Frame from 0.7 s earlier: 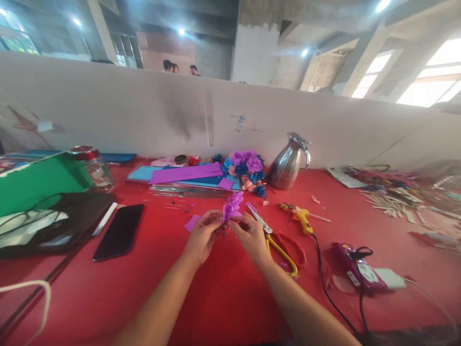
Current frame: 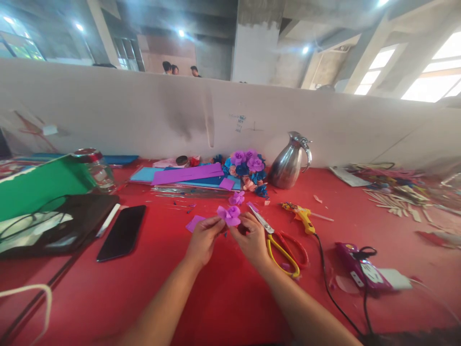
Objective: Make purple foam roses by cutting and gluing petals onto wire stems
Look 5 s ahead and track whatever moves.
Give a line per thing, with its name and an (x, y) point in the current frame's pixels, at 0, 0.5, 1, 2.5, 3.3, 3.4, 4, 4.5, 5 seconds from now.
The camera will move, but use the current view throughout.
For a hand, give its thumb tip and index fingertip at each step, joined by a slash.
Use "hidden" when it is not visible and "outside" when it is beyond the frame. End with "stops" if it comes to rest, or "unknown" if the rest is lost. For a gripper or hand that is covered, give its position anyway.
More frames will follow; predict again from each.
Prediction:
purple foam rose on wire stem: (230, 216) (231, 221) (228, 223) (224, 217) (229, 221) (228, 221) (219, 208) (233, 208) (232, 206)
left hand: (229, 222)/(229, 220) (229, 226)/(232, 222) (229, 227)/(229, 219) (227, 223)/(230, 222) (229, 229)/(228, 224) (229, 229)/(228, 221) (220, 217)/(218, 222) (234, 217)/(231, 222) (231, 217)/(227, 226)
right hand: (233, 225)/(230, 229) (234, 227)/(230, 232) (232, 227)/(234, 228) (235, 224)/(235, 224) (242, 218)/(243, 226) (243, 217)/(244, 226) (241, 218)/(243, 211) (242, 215)/(239, 214) (292, 208)/(288, 206)

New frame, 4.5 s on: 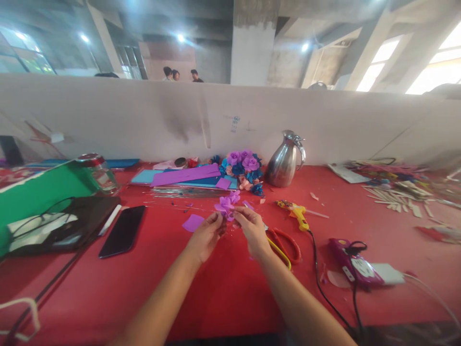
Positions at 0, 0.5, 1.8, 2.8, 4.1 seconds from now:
yellow hot glue gun: (297, 212) (293, 207) (264, 210) (255, 218) (295, 210)
right hand: (233, 213)/(230, 212) (283, 205)/(280, 204) (256, 225)/(257, 217) (252, 228)/(260, 235) (292, 208)/(297, 213)

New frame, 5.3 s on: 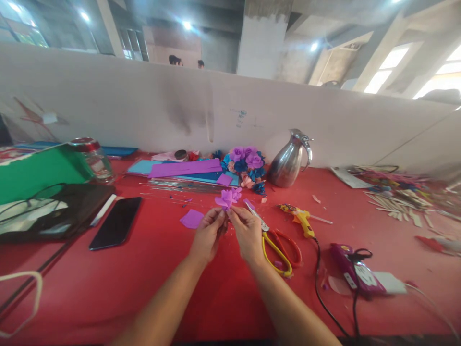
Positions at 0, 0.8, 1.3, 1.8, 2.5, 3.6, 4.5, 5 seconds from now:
purple foam rose on wire stem: (226, 200) (222, 199) (220, 203) (219, 210) (221, 220) (222, 223) (209, 208) (213, 207)
yellow-handled scissors: (269, 243) (269, 243) (269, 243) (269, 243) (269, 243) (269, 243) (266, 237) (260, 241)
left hand: (228, 213)/(226, 216) (227, 214)/(222, 215) (225, 213)/(224, 217) (222, 215)/(224, 214) (223, 227)/(221, 218) (225, 227)/(223, 224) (209, 214)/(214, 208) (211, 214)/(216, 208)
right hand: (229, 212)/(224, 209) (227, 217)/(225, 210) (240, 225)/(233, 234) (242, 208)/(234, 216) (233, 215)/(229, 215) (238, 214)/(234, 224) (265, 254)/(267, 227) unknown

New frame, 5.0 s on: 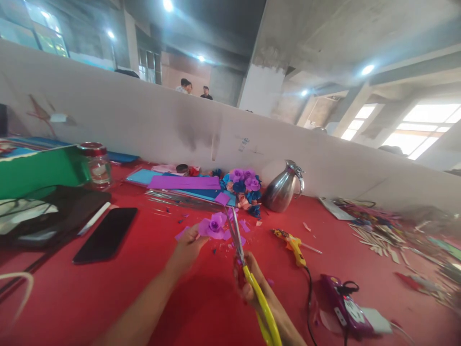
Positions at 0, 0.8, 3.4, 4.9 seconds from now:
purple foam rose on wire stem: (216, 226) (220, 230) (221, 235) (214, 223)
yellow-handled scissors: (258, 266) (247, 274) (270, 274) (271, 262)
left hand: (213, 233)/(218, 227) (216, 240)/(219, 235) (216, 237)/(218, 238) unknown

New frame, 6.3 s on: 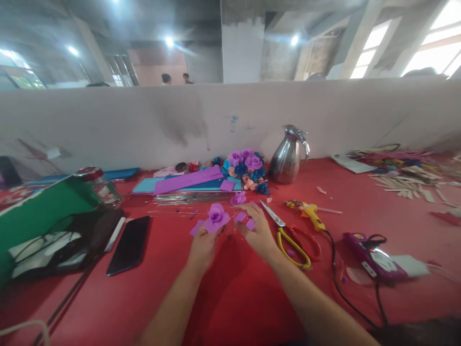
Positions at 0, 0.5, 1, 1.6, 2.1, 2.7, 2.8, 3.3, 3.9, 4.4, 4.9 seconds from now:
purple foam rose on wire stem: (216, 217) (224, 209) (227, 211) (227, 213) (226, 229) (236, 212) (234, 210) (228, 221) (226, 222) (223, 219) (222, 219)
left hand: (225, 223)/(224, 221) (230, 224)/(228, 227) (234, 226)/(234, 229) (234, 227)/(234, 232) (235, 231)/(232, 230) (228, 224)/(228, 218) (227, 223)/(228, 217) (230, 233)/(229, 234) (230, 227)/(233, 228) (228, 226)/(231, 230) (226, 225)/(225, 224)
right hand: (238, 220)/(236, 214) (232, 224)/(230, 221) (234, 221)/(235, 222) (231, 223)/(232, 220) (228, 231)/(225, 228) (232, 223)/(229, 221) (231, 221)/(230, 224) (225, 232)/(231, 238) (237, 219)/(236, 221) (238, 220)/(238, 222) (244, 217)/(242, 216)

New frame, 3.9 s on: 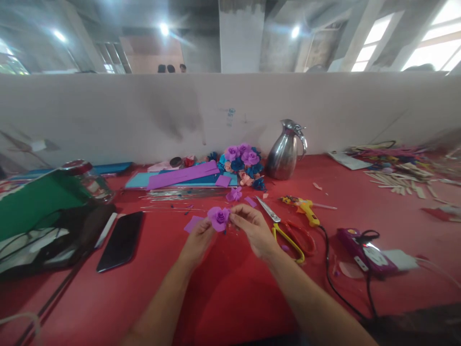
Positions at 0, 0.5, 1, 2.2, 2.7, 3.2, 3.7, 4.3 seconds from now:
left hand: (224, 223)/(226, 224) (222, 222)/(224, 226) (219, 221)/(219, 220) (225, 230)/(226, 220) (221, 233)/(223, 219) (220, 230)/(223, 223) (216, 227)/(218, 219) (218, 228)/(222, 229)
right hand: (230, 215)/(230, 217) (231, 216)/(232, 218) (237, 213)/(236, 212) (232, 218)/(232, 226) (234, 218)/(235, 226) (231, 219)/(233, 227) (231, 215)/(231, 213) (223, 227)/(226, 235)

